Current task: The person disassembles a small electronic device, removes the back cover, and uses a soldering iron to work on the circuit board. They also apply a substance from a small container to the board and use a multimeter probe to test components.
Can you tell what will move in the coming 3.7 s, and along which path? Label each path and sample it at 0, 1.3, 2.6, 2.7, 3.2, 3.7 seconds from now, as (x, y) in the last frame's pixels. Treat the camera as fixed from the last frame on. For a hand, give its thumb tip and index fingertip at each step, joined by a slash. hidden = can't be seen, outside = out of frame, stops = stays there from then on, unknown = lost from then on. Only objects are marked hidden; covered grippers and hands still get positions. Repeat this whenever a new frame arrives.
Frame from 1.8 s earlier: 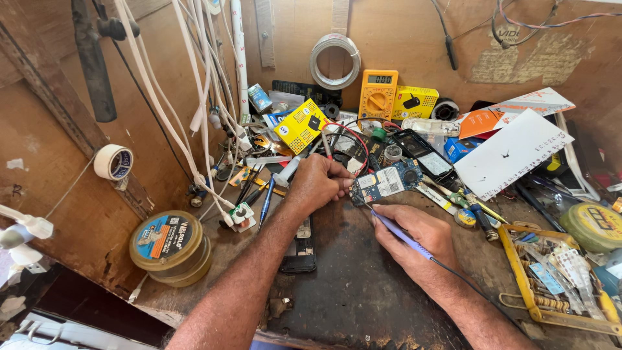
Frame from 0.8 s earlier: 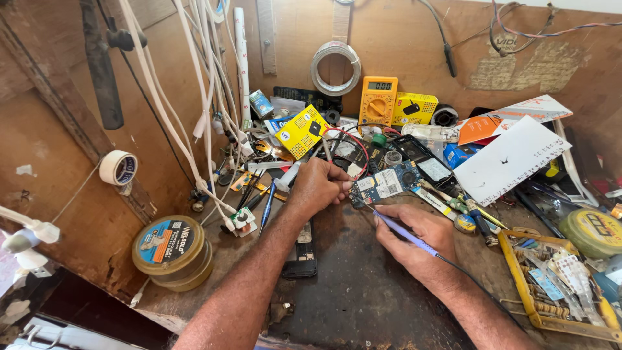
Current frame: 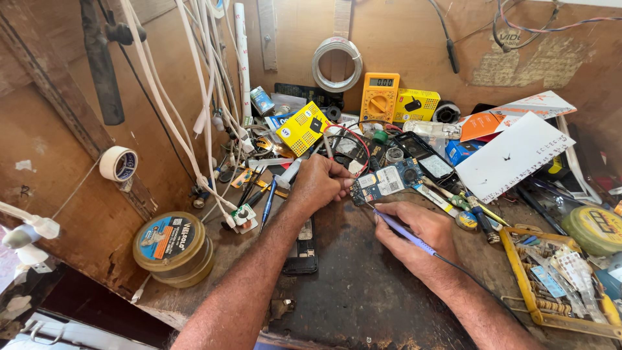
purple-handled soldering iron: (402, 230) (400, 230) (404, 232) (404, 231) (401, 232) (423, 231)
right hand: (378, 223)/(380, 207) (377, 222)/(378, 206) (380, 223)/(383, 207) (378, 222)/(381, 206) (376, 222)/(378, 207) (396, 216)/(403, 201)

